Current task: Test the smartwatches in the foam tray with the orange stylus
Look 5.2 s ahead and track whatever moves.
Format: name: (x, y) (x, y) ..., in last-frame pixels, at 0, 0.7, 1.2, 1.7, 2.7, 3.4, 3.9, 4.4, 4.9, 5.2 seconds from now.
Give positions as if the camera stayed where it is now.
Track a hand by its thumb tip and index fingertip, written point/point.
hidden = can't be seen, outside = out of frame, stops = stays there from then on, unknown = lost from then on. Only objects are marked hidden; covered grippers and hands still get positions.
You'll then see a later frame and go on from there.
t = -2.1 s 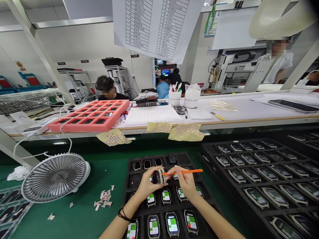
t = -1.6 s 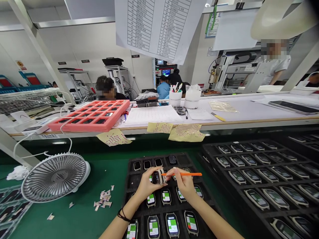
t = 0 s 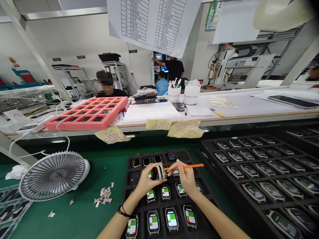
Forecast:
orange stylus: (185, 167) (182, 169) (182, 169) (184, 168) (188, 150) (180, 158) (165, 166) (164, 168) (164, 168) (167, 165)
silver smartwatch: (157, 173) (156, 174) (156, 174) (157, 174) (134, 176) (134, 176) (135, 170) (133, 167) hidden hidden
silver smartwatch: (162, 171) (162, 173) (162, 174) (162, 172) (181, 156) (183, 156) stops
left hand: (166, 180)/(162, 165) (167, 181)/(163, 165) (167, 181)/(164, 166) (166, 180)/(162, 164) (138, 180)/(140, 168) (135, 179)/(137, 174) (136, 173)/(136, 166) (137, 171)/(138, 162) (135, 180)/(140, 175) (146, 174)/(147, 172)
right hand: (178, 161)/(170, 171) (175, 163)/(167, 173) (176, 163)/(167, 174) (177, 161)/(169, 169) (180, 152)/(186, 154) (176, 159)/(177, 163) (164, 169)/(161, 166) (160, 168)/(157, 170) (159, 168)/(157, 171) (161, 163)/(158, 165)

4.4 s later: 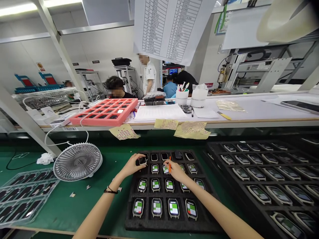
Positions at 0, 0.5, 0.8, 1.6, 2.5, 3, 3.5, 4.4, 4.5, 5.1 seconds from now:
orange stylus: (170, 165) (170, 164) (173, 161) stops
silver smartwatch: (155, 169) (155, 169) (155, 169) (157, 169) (155, 159) stops
silver smartwatch: (166, 169) (166, 168) (167, 164) (169, 161) (168, 160) (168, 164) stops
left hand: (145, 164)/(146, 157) (143, 172)/(148, 168) (153, 168)/(154, 167) (158, 175)/(159, 165) (158, 164)/(158, 155) (156, 158)/(158, 157) (158, 161)/(158, 158) (155, 159)/(159, 158) (155, 159)/(158, 158) (160, 163)/(158, 156)
right hand: (166, 164)/(163, 166) (165, 163)/(163, 167) (168, 159)/(164, 161) (169, 159)/(167, 157) (168, 162)/(167, 156) (168, 159)/(166, 160) stops

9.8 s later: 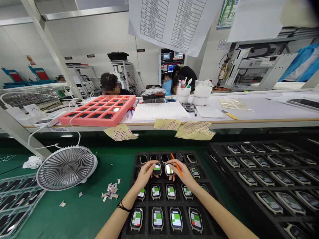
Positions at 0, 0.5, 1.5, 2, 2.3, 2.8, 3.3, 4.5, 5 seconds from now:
orange stylus: (177, 165) (177, 165) (178, 164) (177, 165) (175, 165) (177, 164) (175, 164) (171, 167) (171, 168)
left hand: (156, 164)/(159, 163) (158, 166)/(159, 162) (157, 164)/(158, 164) (161, 169)/(159, 162) (159, 167)/(158, 164) (157, 164)/(158, 163) (158, 165)/(157, 166) (163, 177)/(164, 165) (164, 179)/(164, 165)
right hand: (168, 165)/(167, 164) (169, 165)/(167, 164) (168, 166)/(169, 164) (166, 169)/(167, 163) (167, 168)/(166, 163) (168, 167)/(168, 163) (165, 172)/(167, 165) (166, 169)/(161, 164) (166, 170)/(161, 165)

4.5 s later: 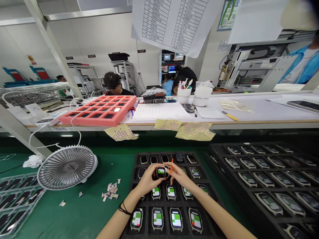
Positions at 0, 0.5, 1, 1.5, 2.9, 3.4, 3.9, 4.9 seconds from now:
orange stylus: (171, 167) (171, 169) (170, 170) (171, 172) (184, 166) (184, 167) (185, 168) (182, 169)
right hand: (166, 169)/(162, 164) (166, 170)/(161, 165) (164, 173)/(160, 165) (166, 175)/(160, 167) (186, 161)/(175, 169) (186, 162)/(176, 170) (181, 163)/(174, 172) (177, 165)/(171, 174)

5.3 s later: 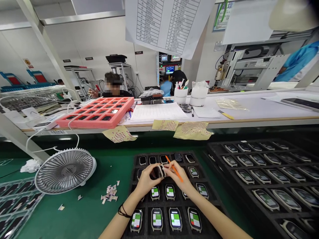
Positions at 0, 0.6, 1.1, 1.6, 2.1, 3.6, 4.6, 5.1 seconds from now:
orange stylus: (174, 169) (176, 168) (174, 166) (196, 162) (197, 166) (182, 161) stops
silver smartwatch: (181, 173) (181, 173) (181, 173) (181, 173) (184, 174) (164, 167) stops
silver smartwatch: (193, 172) (193, 172) (193, 172) (192, 172) (192, 172) (173, 163) stops
left hand: (161, 177)/(161, 164) (162, 174)/(158, 162) (157, 168)/(157, 164) (167, 171)/(168, 170) (184, 167)/(181, 168) (164, 163)/(165, 162) (164, 163)/(165, 162) (166, 167)/(164, 161)
right hand: (166, 169)/(170, 171) (168, 167)/(174, 170) (166, 167)/(172, 171) (193, 162)/(192, 166) (192, 164)/(190, 168) (174, 162)/(171, 158) (176, 161)/(172, 159) (173, 166)/(171, 159)

